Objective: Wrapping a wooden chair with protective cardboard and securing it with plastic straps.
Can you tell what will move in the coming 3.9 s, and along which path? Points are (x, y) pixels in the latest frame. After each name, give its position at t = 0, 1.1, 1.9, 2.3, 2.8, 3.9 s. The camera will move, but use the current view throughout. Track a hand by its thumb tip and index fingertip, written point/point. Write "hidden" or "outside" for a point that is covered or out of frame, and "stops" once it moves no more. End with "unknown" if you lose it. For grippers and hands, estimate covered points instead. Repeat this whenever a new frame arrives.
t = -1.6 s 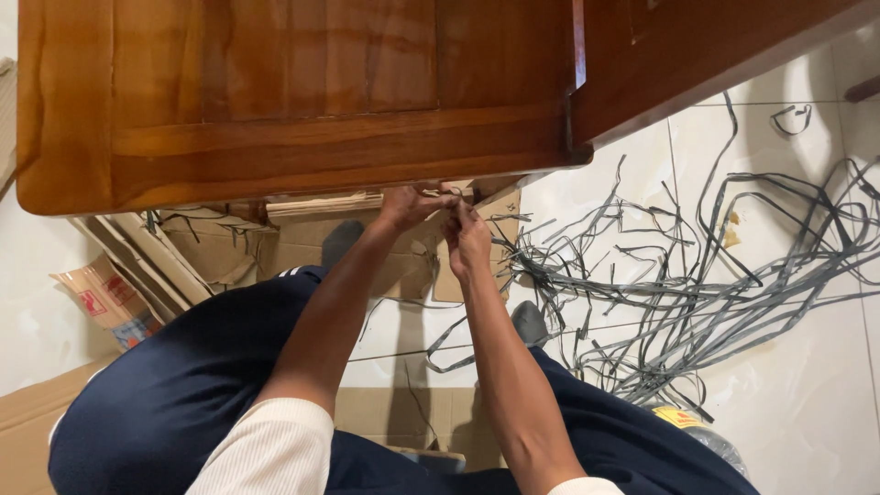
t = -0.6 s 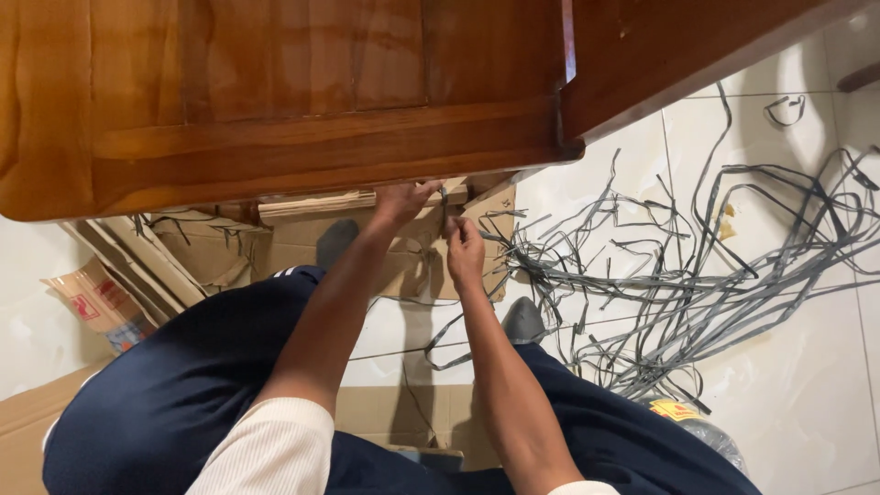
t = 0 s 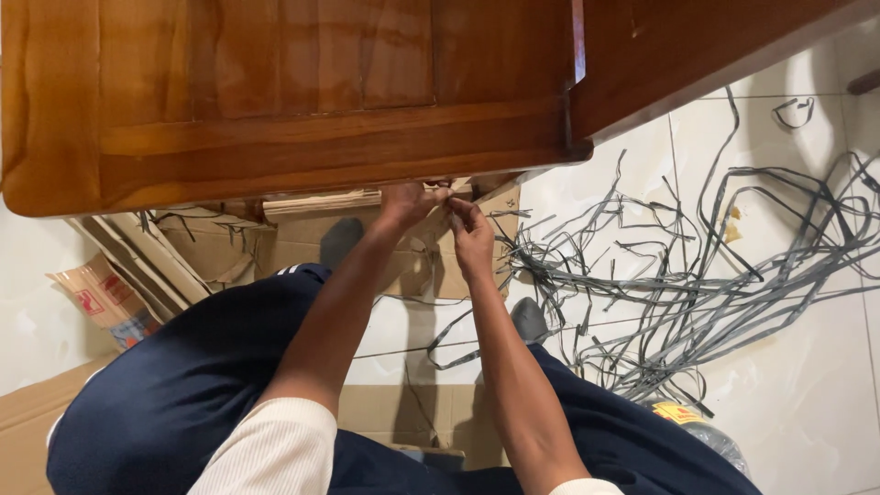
right hand: (452, 214)/(450, 201) (452, 207)/(452, 197) (451, 194)/(459, 196) stops

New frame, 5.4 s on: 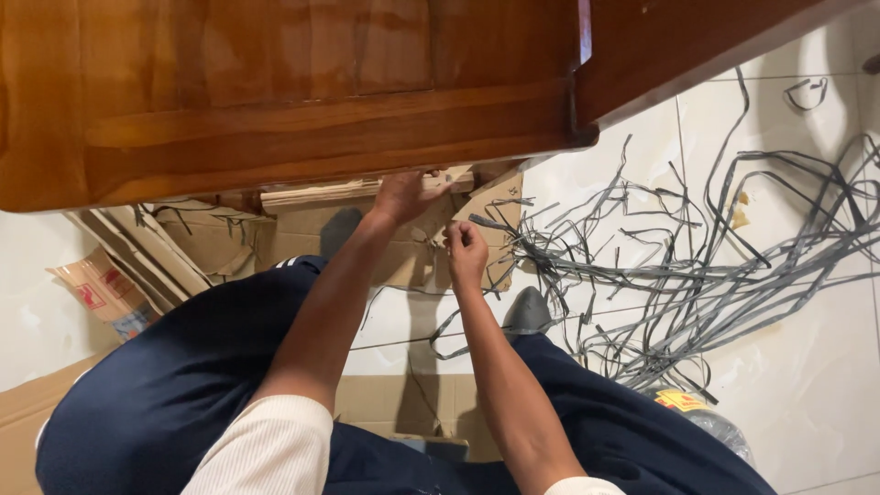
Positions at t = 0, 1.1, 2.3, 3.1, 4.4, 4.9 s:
short grey plastic strap: (451, 199) (467, 183) (467, 183) (467, 183) hidden hidden
short grey plastic strap: hidden (489, 220) (572, 198) (436, 226) (404, 222) (404, 214)
left hand: (451, 185)/(436, 171) (453, 183)/(445, 167) (549, 184)/(519, 184) (427, 220)/(423, 217) (399, 176)/(393, 157) (392, 182)/(383, 150)
right hand: (453, 222)/(450, 228) (508, 222)/(506, 209) (610, 221)/(613, 215) (443, 243)/(426, 220) (407, 198)/(402, 200) (407, 217)/(399, 214)

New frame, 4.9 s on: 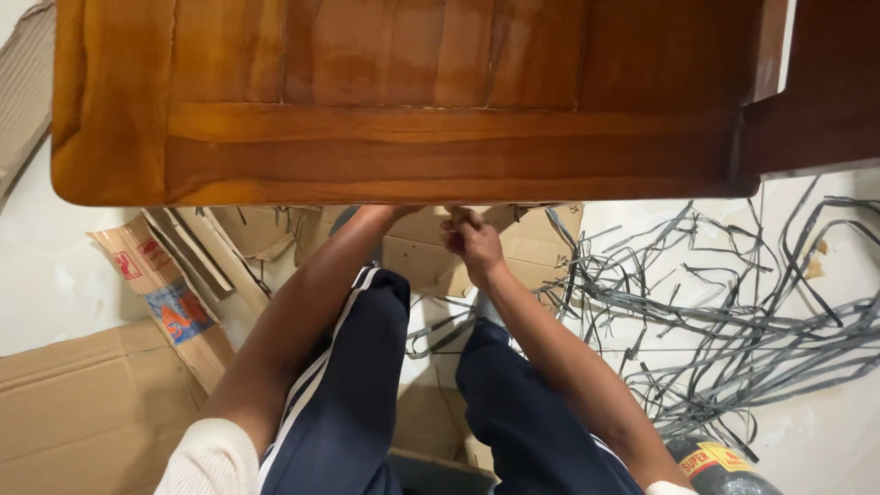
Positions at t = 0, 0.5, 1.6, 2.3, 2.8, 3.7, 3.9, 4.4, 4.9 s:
left hand: (450, 178)/(444, 142) (437, 185)/(440, 175) (455, 201)/(458, 187) (456, 204)/(454, 189) (457, 201)/(456, 187) (458, 202)/(462, 193) (443, 196)/(446, 188) (427, 192)/(427, 185) (428, 191)/(427, 178)
right hand: (458, 217)/(450, 212) (458, 226)/(451, 227) (458, 212)/(461, 207) (451, 217)/(452, 210) (470, 200)/(471, 202) (466, 205)/(460, 215) (466, 205)/(458, 210) (456, 219)/(456, 221) (455, 225)/(456, 229)

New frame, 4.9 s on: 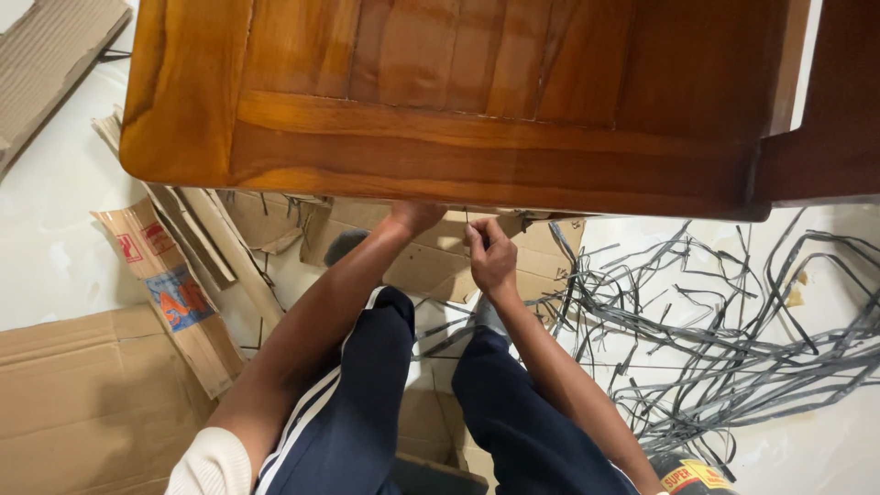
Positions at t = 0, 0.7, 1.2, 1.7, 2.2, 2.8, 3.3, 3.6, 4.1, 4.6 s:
left hand: (443, 192)/(444, 180) (459, 195)/(460, 188) (467, 204)/(469, 193) (472, 208)/(468, 186) (471, 208)/(469, 189) (451, 203)/(454, 196) (467, 215)/(466, 205) (462, 212)/(459, 200) (457, 202)/(454, 195) (468, 197)/(461, 187)
right hand: (470, 226)/(470, 230) (476, 210)/(468, 207) (479, 207)/(473, 212) (481, 205)/(479, 211) (476, 205)/(480, 210) (468, 214)/(460, 226) (481, 214)/(478, 217) (477, 215)/(470, 219) (474, 230)/(471, 235) (472, 235)/(471, 241)

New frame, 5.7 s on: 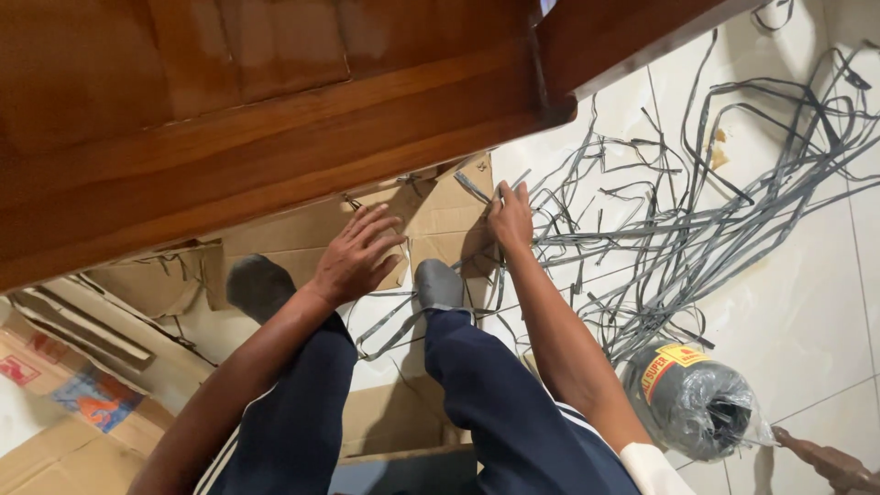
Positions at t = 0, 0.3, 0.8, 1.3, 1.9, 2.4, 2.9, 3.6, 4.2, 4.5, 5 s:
short grey plastic strap: (516, 184) (513, 174) (433, 223) (367, 231) (385, 264) (364, 257) (344, 219) (349, 216) (352, 212) (344, 209) (336, 212)
left hand: (400, 258)/(403, 240) (396, 260)/(400, 245) (431, 255)/(431, 217) (359, 230)/(362, 231) (294, 199)/(287, 186) (286, 192)/(274, 173) (306, 183)/(292, 157) (313, 193)/(307, 172) (312, 193)/(314, 182) (312, 194)/(311, 188) (314, 193)/(308, 190)
right hand: (496, 199)/(505, 181) (511, 189)/(508, 187) (474, 213)/(456, 208) (377, 239)/(367, 210) (375, 262)/(377, 269) (344, 213)/(340, 220) (346, 227)/(339, 235) (334, 177)/(336, 152) (340, 195)/(342, 202) (350, 218)/(343, 211) (344, 218)/(333, 208)

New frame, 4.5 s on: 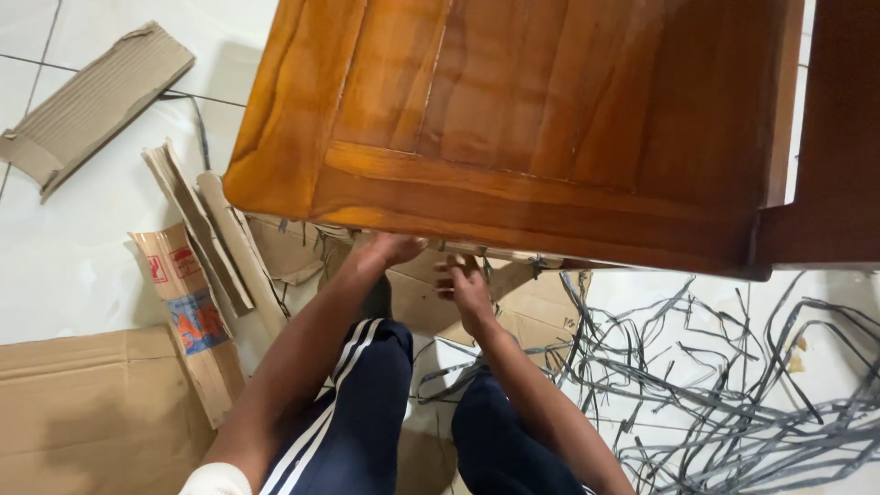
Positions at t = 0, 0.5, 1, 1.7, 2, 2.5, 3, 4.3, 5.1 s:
left hand: (422, 231)/(422, 226) (427, 231)/(421, 227) (420, 233)/(421, 218) (439, 237)/(431, 209) (440, 240)/(434, 213) (438, 242)/(434, 219) (443, 234)/(436, 217) (426, 223)/(425, 214) (421, 218)/(422, 206)
right hand: (451, 263)/(446, 254) (442, 260)/(435, 249) (437, 274)/(430, 270) (432, 271)/(430, 261) (442, 250)/(440, 242) (448, 237)/(454, 233) (443, 241)/(448, 236) (453, 243)/(450, 245) (449, 257)/(448, 261)

